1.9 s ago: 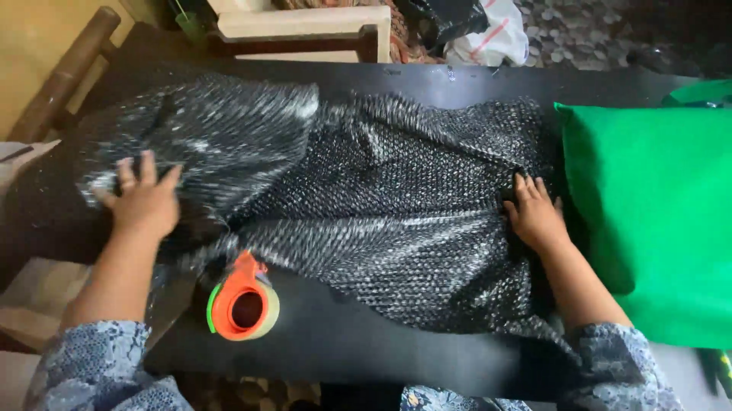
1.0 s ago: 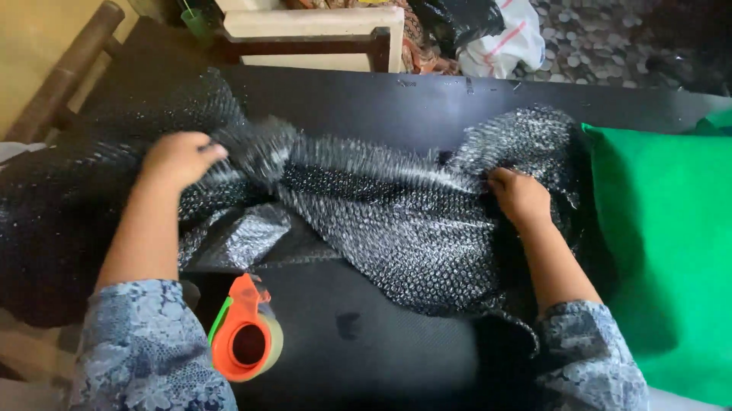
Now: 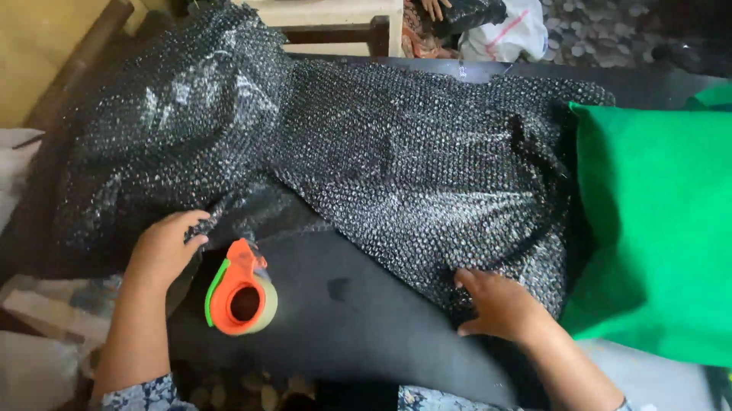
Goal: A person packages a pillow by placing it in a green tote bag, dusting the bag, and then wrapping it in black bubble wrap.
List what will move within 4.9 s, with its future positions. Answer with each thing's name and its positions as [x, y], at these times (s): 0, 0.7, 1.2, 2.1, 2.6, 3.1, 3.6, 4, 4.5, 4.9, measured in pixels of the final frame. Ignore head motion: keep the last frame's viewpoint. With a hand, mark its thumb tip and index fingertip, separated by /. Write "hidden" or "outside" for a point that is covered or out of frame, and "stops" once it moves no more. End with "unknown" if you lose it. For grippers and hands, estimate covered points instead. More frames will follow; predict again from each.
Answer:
large black bubble wrap sheet: [309, 154] [317, 200] [346, 207] [374, 222] [367, 229] [367, 229] [367, 229] [402, 326] [629, 256] outside
green tote bag with pillow: [661, 228] [661, 228] outside outside outside [725, 195] [368, 202] [357, 183] [364, 176] [458, 169]
left hand: [201, 239]/[206, 217] [137, 285]/[151, 253] [428, 335]/[438, 278] [560, 308]/[557, 261] [686, 292]/[617, 265] [512, 235]/[494, 208] [152, 267]/[127, 258] [209, 300]/[157, 279] [261, 258]/[202, 204] [313, 265]/[288, 208]
right hand: [463, 336]/[459, 286] [542, 400]/[541, 360] outside [652, 316]/[660, 290] unknown

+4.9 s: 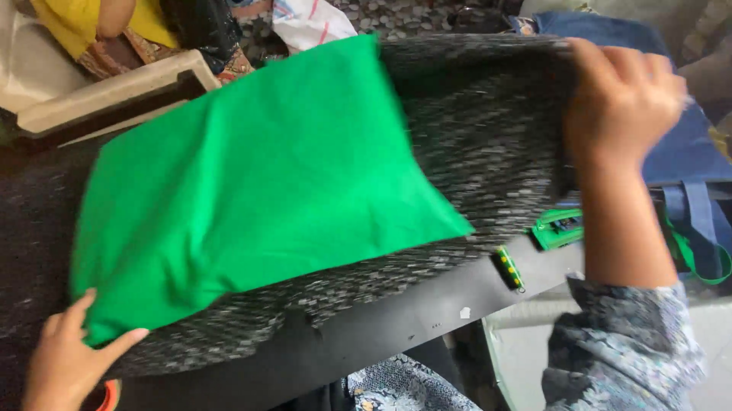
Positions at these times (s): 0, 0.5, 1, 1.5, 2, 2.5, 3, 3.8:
large black bubble wrap sheet: [469, 171] [334, 309] [163, 314] [163, 314] [163, 314] [202, 301] [329, 320] [301, 327]
green tote bag with pillow: [246, 188] [350, 173] [350, 173] [350, 173] [350, 173] [350, 173] [350, 173] [355, 180]
orange and green tape dispenser: [109, 396] [109, 396] [124, 405] outside outside outside stops
left hand: [142, 337]/[94, 295] [223, 301]/[207, 279] outside outside outside [126, 390]/[129, 364] outside/[136, 404] [225, 283]/[215, 250]
right hand: [592, 66]/[569, 47] [536, 196]/[563, 150] [418, 273]/[422, 223] [417, 252]/[430, 217] [413, 249]/[429, 219] [460, 262]/[472, 252] [462, 263]/[469, 264] [515, 172]/[518, 178]

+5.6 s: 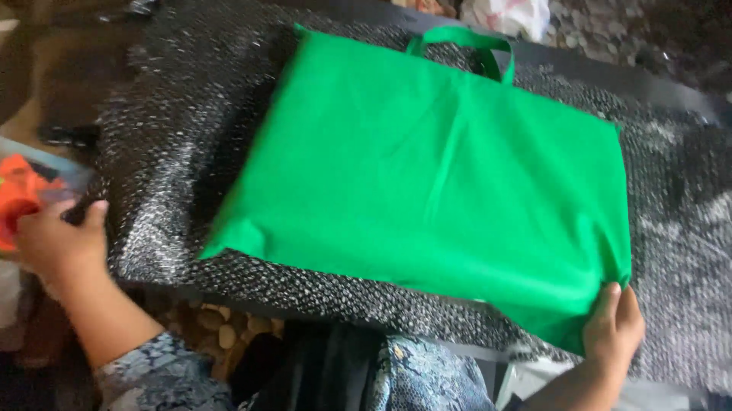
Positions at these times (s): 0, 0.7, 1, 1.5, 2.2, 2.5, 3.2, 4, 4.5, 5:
large black bubble wrap sheet: [366, 303] [391, 297] [411, 294] [456, 319] [362, 263] [344, 243] [667, 208] [672, 232] [661, 239] [691, 242]
green tote bag with pillow: [440, 183] [416, 168] [415, 169] [455, 181] [484, 186] stops
right hand: [618, 287]/[605, 302] [618, 260]/[607, 253] [606, 250]/[599, 242] [614, 256]/[653, 229] [378, 266]/[370, 233] [378, 288]/[366, 241] [384, 281]/[368, 244] [384, 266]/[368, 233] [380, 265]/[362, 232] [378, 248]/[359, 232]

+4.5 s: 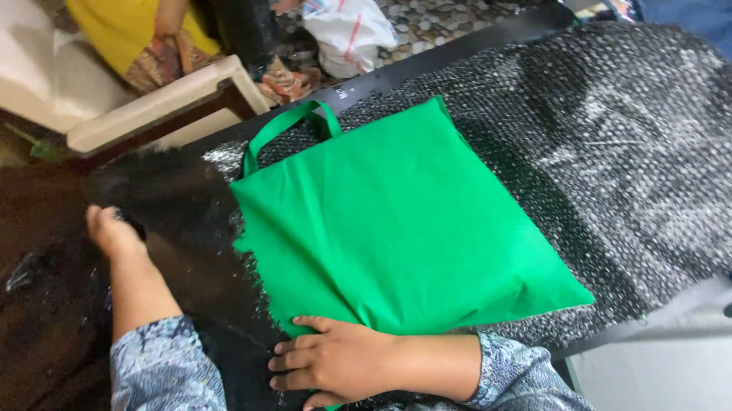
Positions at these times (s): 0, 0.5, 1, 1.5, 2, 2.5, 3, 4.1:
large black bubble wrap sheet: [560, 183] [578, 172] [592, 187] [571, 190] [583, 204] [442, 391] [383, 267] [372, 289]
left hand: [108, 205]/[91, 197] [105, 193]/[93, 179] [174, 284]/[139, 234] [252, 326]/[221, 282] [268, 332]/[245, 280] [289, 330]/[263, 277] [226, 308]/[225, 273] [234, 317]/[253, 284]
right hand: [305, 409]/[274, 385] [305, 384]/[280, 379] [304, 376]/[284, 374] [435, 273]/[436, 235] [697, 183]/outside [471, 171]/[452, 134] [308, 410]/[277, 377] outside

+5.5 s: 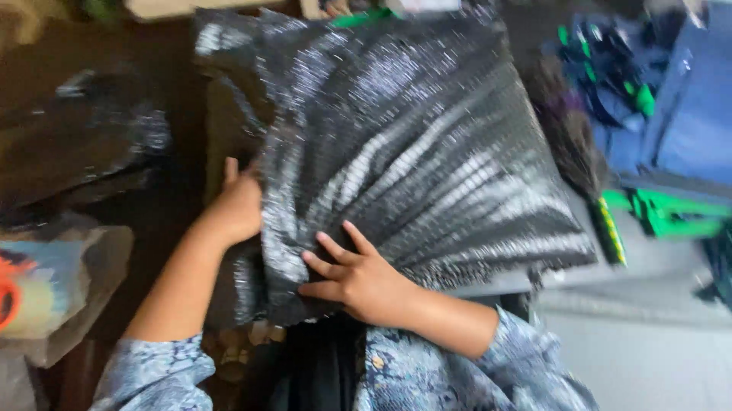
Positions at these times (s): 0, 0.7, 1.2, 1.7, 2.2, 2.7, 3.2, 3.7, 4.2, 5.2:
large black bubble wrap sheet: [395, 160] [378, 167] [373, 167] [387, 165] [370, 143] [352, 115] [358, 126] [422, 140] [431, 132] [448, 103]
green tote bag with pillow: [360, 18] [360, 18] [360, 18] [366, 11] [319, 8] [227, 36] [216, 53] [271, 192] [265, 190] [318, 32]
left hand: [286, 201]/[290, 170] [275, 183]/[280, 149] [277, 195]/[280, 163] [281, 190]/[286, 157] [285, 189]/[289, 158] [335, 184]/[336, 156] [212, 162]/[197, 158] [432, 311]/[436, 255] [429, 297]/[418, 251] [422, 234]/[446, 209]
right hand: [331, 291]/[302, 289] [357, 326]/[329, 297] [528, 286]/[526, 290] [398, 283]/[394, 226] [395, 232]/[384, 183] [335, 272]/[347, 170] [392, 255]/[371, 177] [500, 163]/[543, 135] [488, 169]/[507, 130] [454, 164]/[455, 143]

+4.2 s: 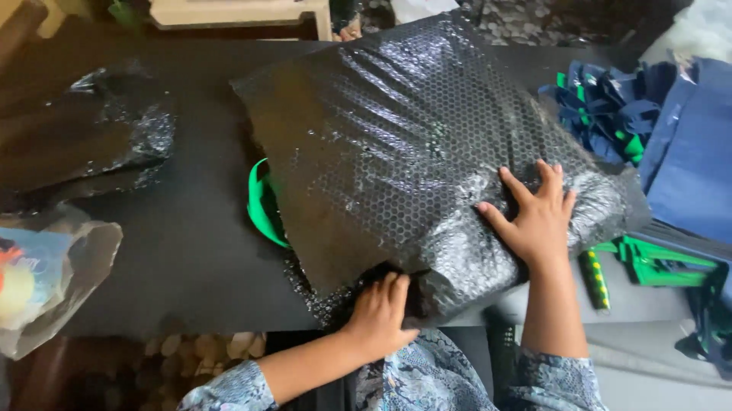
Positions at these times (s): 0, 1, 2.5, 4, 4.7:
large black bubble wrap sheet: [429, 166] [447, 140] [429, 144] [417, 157] [422, 153]
green tote bag with pillow: [263, 205] [338, 61] [369, 33] hidden [369, 38]
left hand: [414, 328]/[407, 281] [412, 264]/[437, 242] [365, 230]/[340, 176] [343, 207]/[344, 175] [332, 207]/[333, 173]
right hand: [481, 207]/[502, 171] [449, 198]/[451, 178] [371, 173]/[367, 125] [455, 174]/[459, 149] [356, 280]/[404, 207]

